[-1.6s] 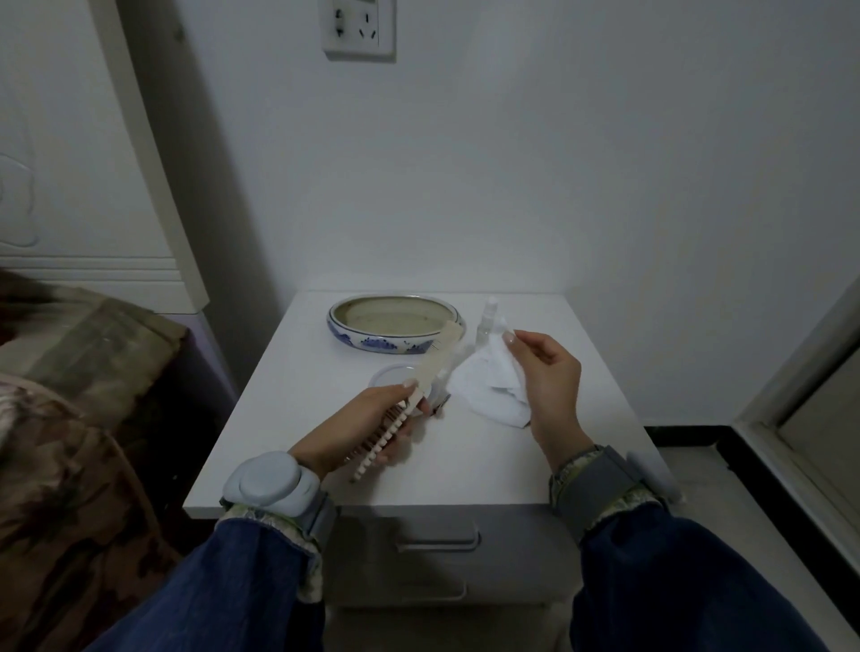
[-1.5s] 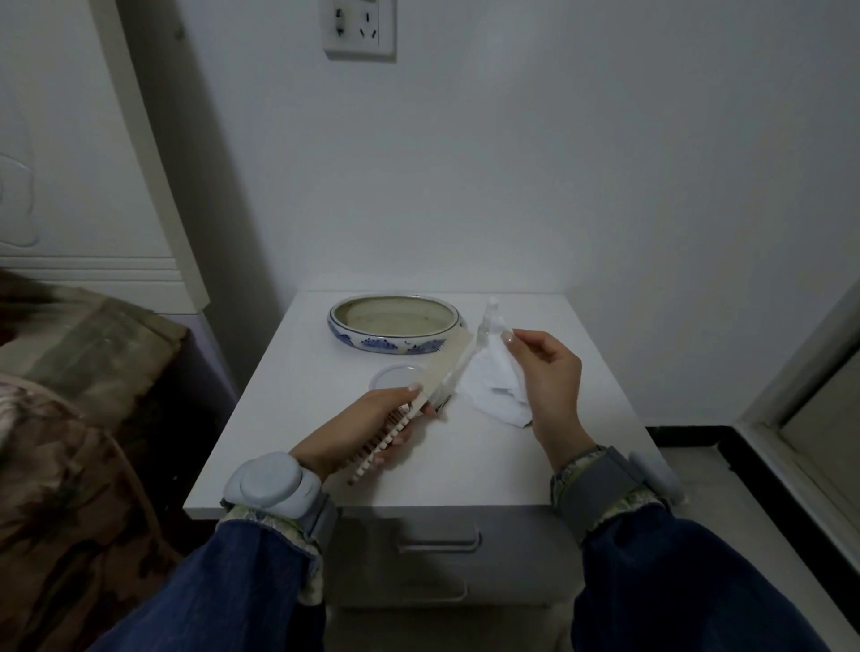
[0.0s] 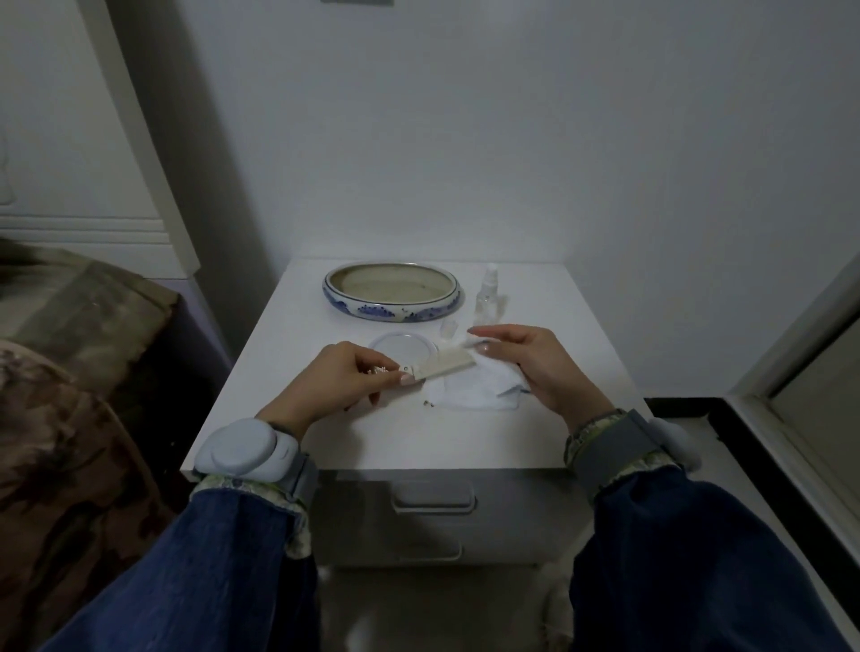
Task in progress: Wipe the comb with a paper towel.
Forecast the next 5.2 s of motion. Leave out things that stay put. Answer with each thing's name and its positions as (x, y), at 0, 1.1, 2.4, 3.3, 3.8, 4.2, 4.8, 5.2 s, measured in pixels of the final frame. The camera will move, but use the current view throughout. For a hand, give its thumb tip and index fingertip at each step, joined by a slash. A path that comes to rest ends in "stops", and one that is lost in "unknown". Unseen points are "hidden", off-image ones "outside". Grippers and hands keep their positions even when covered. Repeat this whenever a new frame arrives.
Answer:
white paper towel: (477, 380) (482, 392) (475, 388) (483, 368) (480, 380) (472, 363) (468, 387) (462, 385)
dark metal hair clip: (429, 403) (429, 403) (429, 403) (429, 403) (429, 403) (428, 395) (436, 415) (441, 421)
left hand: (411, 372)/(413, 370) (407, 378)/(410, 379) stops
right hand: (477, 348)/(469, 332) (473, 359)/(463, 343) (468, 363)/(461, 340) (475, 310)/(459, 331) (464, 366)/(462, 352) (466, 342)/(470, 340) (454, 371)/(451, 366) (452, 363)/(452, 368)

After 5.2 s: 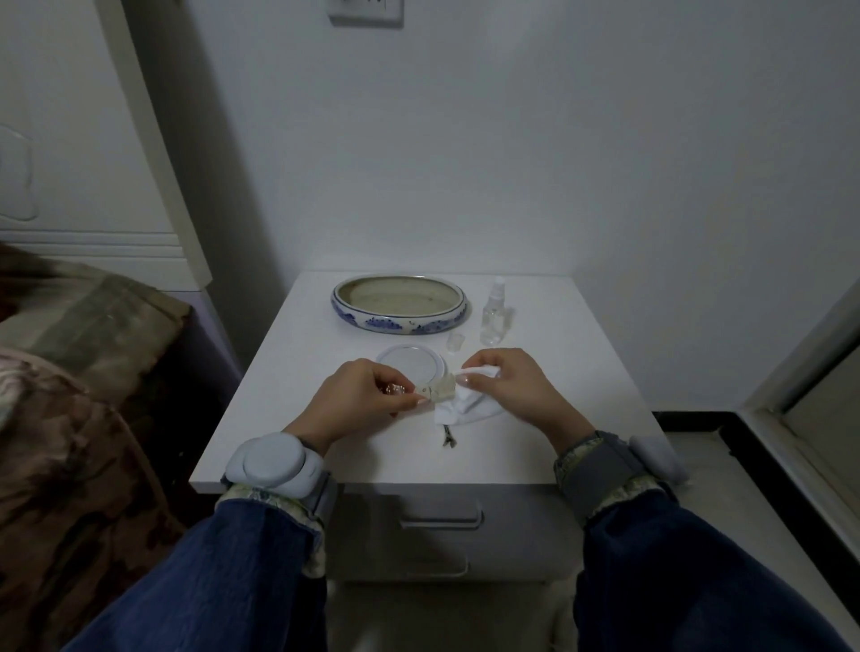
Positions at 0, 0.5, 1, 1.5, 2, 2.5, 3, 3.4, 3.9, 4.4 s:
white paper towel: (469, 398) (460, 372) (472, 391) (471, 381) (478, 383) (477, 377) (470, 380) (473, 388) (475, 363) (469, 388)
left hand: (421, 397)/(421, 396) (420, 395)/(421, 394) (421, 395)/(414, 395) (424, 396)/(416, 394) (417, 395)/(413, 392) (420, 393)/(412, 395) (419, 403)/(412, 394) (416, 402)/(408, 395) (416, 393)/(408, 387) (417, 388)/(409, 380)
right hand: (458, 376)/(459, 381) (461, 353)/(458, 356) (461, 380)/(460, 378) (464, 368)/(461, 370) (471, 377)/(466, 375) (470, 366)/(467, 370) (465, 361)/(455, 364) (461, 379)/(462, 376) (478, 351)/(472, 350) (461, 378)/(458, 375)

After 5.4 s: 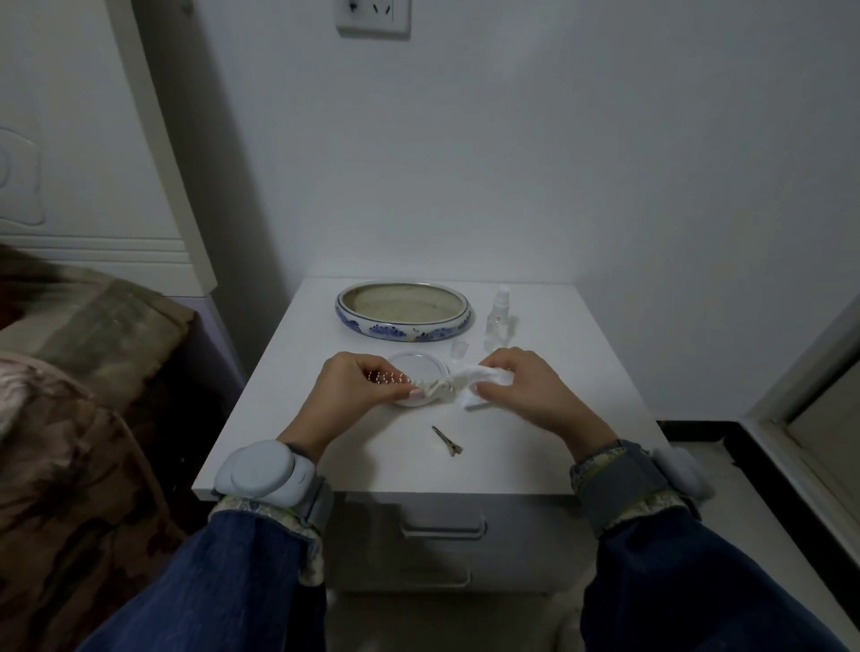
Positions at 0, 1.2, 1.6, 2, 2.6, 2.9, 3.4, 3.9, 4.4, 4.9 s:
cream folding comb: (435, 387) (435, 363) (437, 368) (437, 377) (432, 382) (432, 383) (438, 369) (425, 328) (393, 306) (417, 306)
white paper towel: (480, 384) (509, 329) (490, 344) (519, 336) (486, 378) (487, 378) (521, 364) (497, 389) (504, 389) (493, 384)
left hand: (419, 390)/(411, 384) (416, 365)/(404, 377) (419, 372)/(404, 379) (418, 378)/(408, 384) (417, 383)/(410, 384) (420, 382)/(411, 384) (413, 381)/(412, 374) (391, 344)/(397, 340) (349, 317)/(353, 316) (351, 316)/(368, 319)
right hand: (473, 383)/(474, 377) (505, 342)/(498, 338) (486, 351)/(482, 345) (538, 308)/(515, 324) (475, 352)/(476, 370) (481, 355)/(478, 357) (531, 320)/(525, 333) (489, 346)/(478, 348) (473, 353)/(474, 360) (459, 352)/(453, 353)

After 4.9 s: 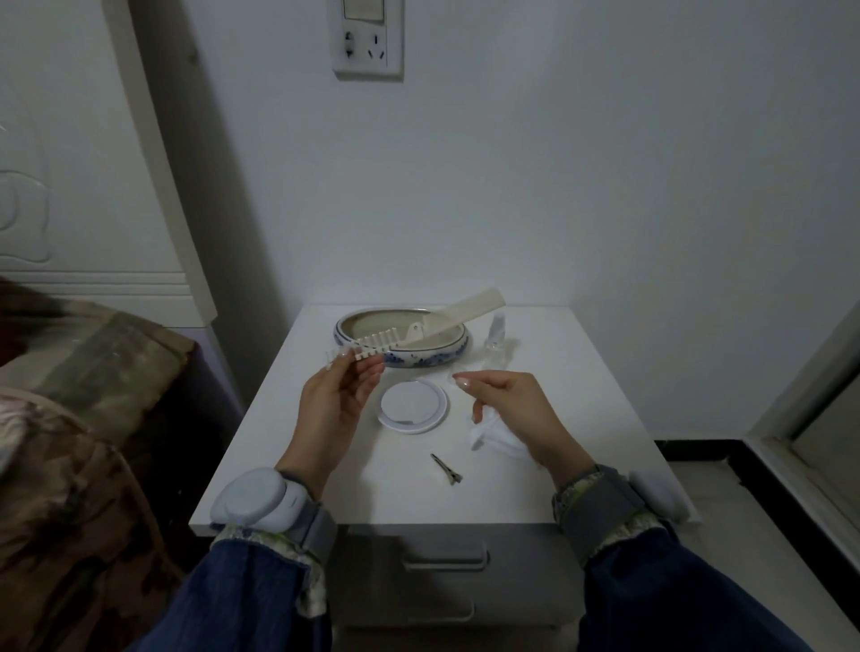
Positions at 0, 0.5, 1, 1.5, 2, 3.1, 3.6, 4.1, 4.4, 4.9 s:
cream folding comb: (414, 333) (469, 349) (482, 335) (459, 382) (458, 386) (391, 338) (395, 338) (410, 338) stops
small clear spray bottle: (496, 343) (496, 343) (496, 343) (496, 343) (496, 343) (496, 343) (533, 325) (533, 364) (528, 359) (519, 358)
left hand: (349, 345)/(366, 347) (410, 375)/(419, 368) (411, 366)/(413, 344) (376, 340)/(408, 362) (403, 360)/(424, 369) (318, 346)/(340, 341) (322, 345)/(345, 340) (337, 343)/(360, 340) stops
right hand: (457, 378)/(451, 380) (457, 363)/(460, 404) (460, 345)/(464, 339) (463, 397)/(482, 393) (462, 407)/(479, 399) (481, 341)/(515, 311) (515, 333)/(520, 310) (510, 344)/(511, 297) (508, 342)/(497, 301) (494, 339)/(499, 295)

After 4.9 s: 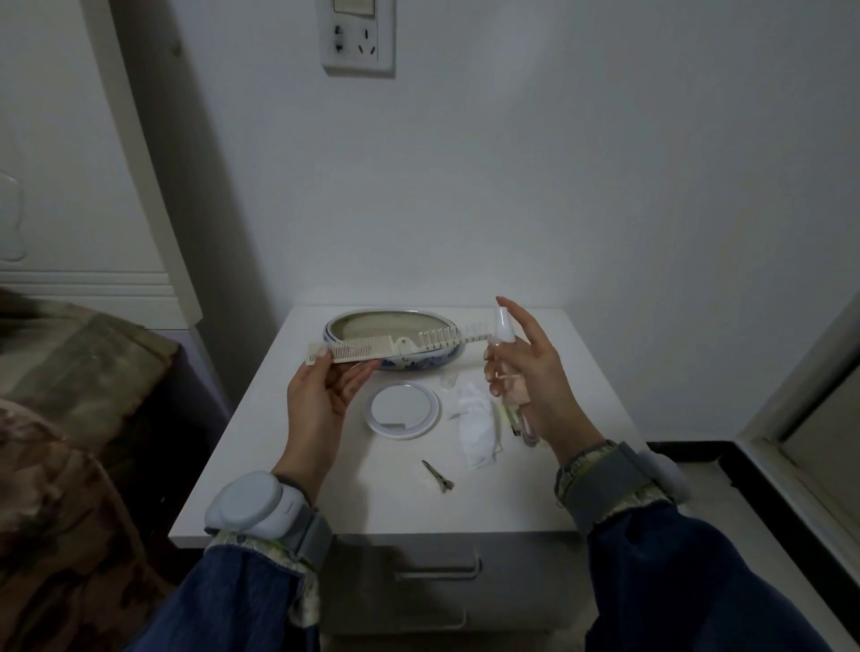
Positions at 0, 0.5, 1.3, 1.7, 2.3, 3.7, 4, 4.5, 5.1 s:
cream folding comb: (404, 344) (410, 347) (401, 346) (401, 347) (396, 342) (413, 386) (413, 385) (412, 379) (411, 389)
white paper towel: (476, 422) (476, 422) (476, 422) (476, 422) (474, 430) (452, 385) (457, 391) (472, 354) (457, 406)
small clear spray bottle: (512, 366) (501, 342) (510, 356) (493, 359) (498, 346) stops
left hand: (325, 347)/(350, 341) (335, 347)/(359, 340) (328, 347)/(351, 340) (327, 347)/(348, 338) (318, 346)/(342, 339) (339, 349)/(362, 355) (341, 350)/(365, 355) (333, 350)/(356, 353) (334, 350)/(356, 353)
right hand: (487, 343)/(492, 298) (494, 345)/(486, 308) (502, 347)/(508, 339) (480, 355)/(495, 332) (465, 405)/(486, 418) (443, 390)/(450, 376) (444, 397)/(445, 393) (467, 348)/(458, 355) (445, 393)/(445, 397)

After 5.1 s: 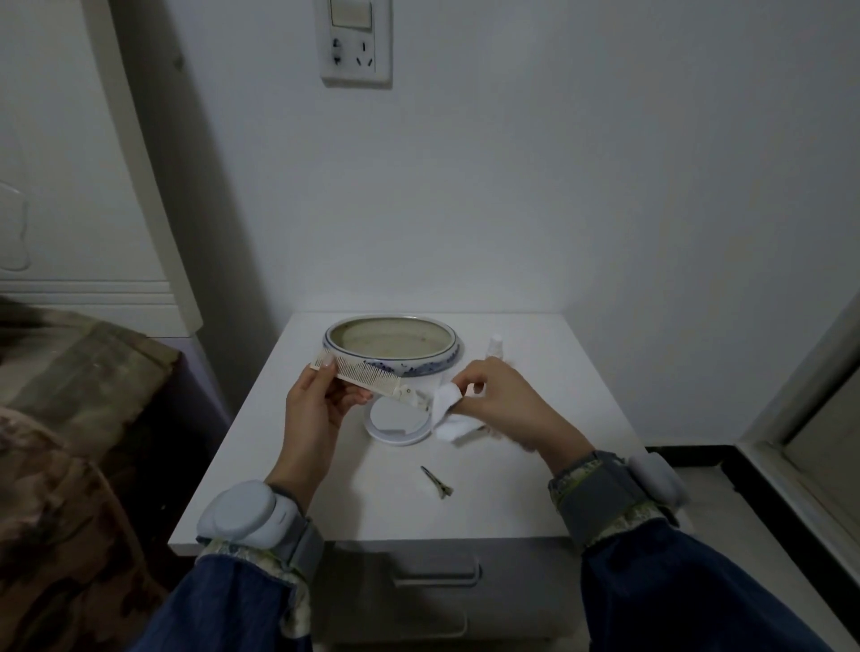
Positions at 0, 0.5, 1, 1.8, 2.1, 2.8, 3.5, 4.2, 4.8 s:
cream folding comb: (410, 395) (411, 385) (404, 392) (401, 382) (401, 383) (401, 385) (393, 384) stops
white paper towel: (454, 411) (474, 361) (457, 412) (487, 353) (468, 393) (466, 399) (473, 401) (472, 388) (480, 409)
left hand: (333, 357)/(355, 360) (335, 357)/(355, 360) (328, 356)/(347, 360) (322, 356)/(342, 358) (320, 356)/(342, 357) (326, 356)/(348, 358) (313, 358)/(335, 360) (312, 356)/(334, 361) (306, 357)/(328, 359)
right hand: (443, 399)/(444, 403) (470, 351)/(466, 350) (449, 401)/(449, 400) (484, 347)/(477, 342) (458, 389)/(455, 381) (462, 384)/(458, 390) (463, 393)/(463, 387) (465, 377)/(461, 381) (468, 402)/(464, 410)

